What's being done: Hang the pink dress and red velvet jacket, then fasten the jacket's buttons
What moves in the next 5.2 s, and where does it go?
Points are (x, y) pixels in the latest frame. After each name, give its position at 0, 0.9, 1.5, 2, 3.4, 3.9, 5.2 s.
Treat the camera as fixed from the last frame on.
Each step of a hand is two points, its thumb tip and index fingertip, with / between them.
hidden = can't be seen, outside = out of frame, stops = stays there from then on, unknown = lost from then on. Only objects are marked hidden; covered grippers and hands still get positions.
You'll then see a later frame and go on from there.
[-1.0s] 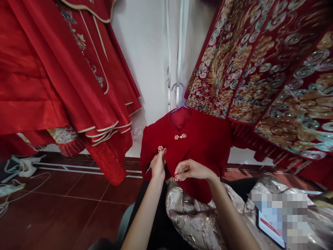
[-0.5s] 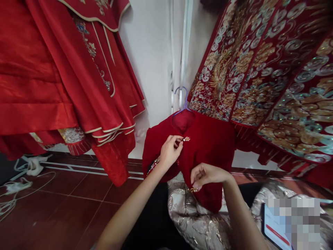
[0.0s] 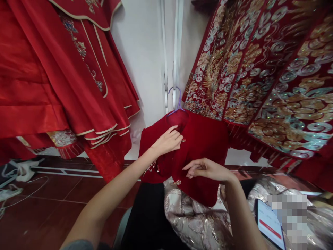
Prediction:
red velvet jacket: (185, 151) (185, 132) (185, 127) (189, 140) (150, 168) stops
pink brocade dress: (195, 219) (195, 219) (195, 219) (197, 195) (197, 198) (198, 200) (196, 196)
left hand: (181, 142)/(180, 141) (154, 137)/(157, 135) (155, 133)/(155, 130) (150, 127)/(150, 133) (153, 134)/(154, 134) (152, 134)/(153, 135) (145, 135)/(145, 134)
right hand: (192, 174)/(185, 171) (195, 139)/(205, 132) (203, 127)/(214, 126) (216, 125)/(217, 124) (238, 150)/(238, 148) (243, 142)/(241, 140) (214, 120)/(214, 121)

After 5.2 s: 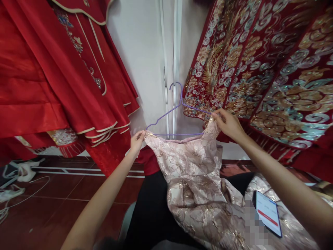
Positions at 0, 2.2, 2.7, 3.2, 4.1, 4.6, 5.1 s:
red velvet jacket: (150, 162) (182, 137) (183, 129) (184, 129) (186, 134) stops
pink brocade dress: (197, 189) (198, 199) stops
left hand: (145, 132)/(145, 131) (153, 136)/(153, 136) (152, 122)/(152, 124) (151, 126)/(148, 123) (177, 142)/(178, 136) (177, 142)/(174, 139) (178, 143)/(178, 141)

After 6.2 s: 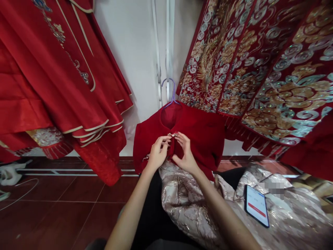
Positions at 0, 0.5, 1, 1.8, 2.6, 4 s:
red velvet jacket: (180, 132) (179, 137) (180, 139) stops
left hand: (169, 142)/(172, 138) (159, 151)/(163, 149) (173, 165)/(177, 153) (160, 155)/(156, 149) (161, 156)/(157, 146) (156, 150)/(157, 145)
right hand: (175, 150)/(179, 132) (177, 154)/(176, 141) (178, 163)/(179, 155) (165, 151)/(165, 147) (164, 150)/(165, 146) (163, 147)/(161, 144)

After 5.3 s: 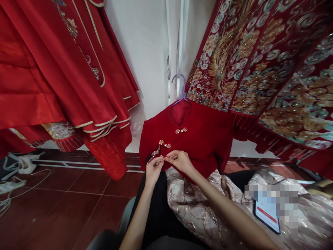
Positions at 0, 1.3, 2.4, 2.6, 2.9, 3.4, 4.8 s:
left hand: (163, 161)/(163, 158) (166, 161)/(166, 159) (168, 163)/(166, 161) (166, 163)/(165, 162) (166, 162)/(165, 162) (167, 145)/(167, 143) (184, 132)/(186, 135)
right hand: (167, 159)/(167, 157) (170, 162)/(168, 158) (170, 161)/(170, 160) (169, 161)/(170, 160) (169, 162)/(169, 161) (176, 170)/(175, 169) (192, 153)/(191, 148)

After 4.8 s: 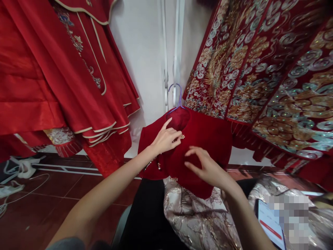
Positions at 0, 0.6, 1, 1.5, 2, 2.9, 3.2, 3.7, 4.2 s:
red velvet jacket: (185, 148) (183, 126) (183, 125) (184, 131) (148, 165) stops
pink brocade dress: (194, 215) (194, 215) (194, 215) (194, 196) (195, 195) (191, 196) (192, 197) (193, 197) (186, 197)
left hand: (181, 139)/(182, 142) (154, 135)/(153, 136) (154, 132)/(151, 124) (155, 126)/(151, 129) unknown
right hand: (187, 161)/(187, 155) (190, 138)/(202, 128) (205, 129)/(216, 127) (211, 121)/(214, 124) (228, 123)/(222, 121) (210, 152)/(212, 147) (221, 145)/(223, 138) (214, 130)/(217, 125) (210, 123)/(209, 124)

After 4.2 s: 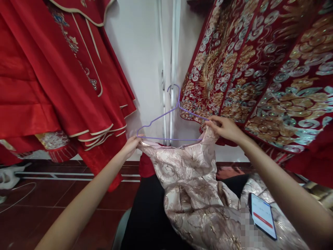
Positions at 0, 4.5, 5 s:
red velvet jacket: (147, 167) (180, 131) (180, 130)
left hand: (143, 140)/(144, 135) (151, 131)/(149, 133) (150, 134)/(149, 139)

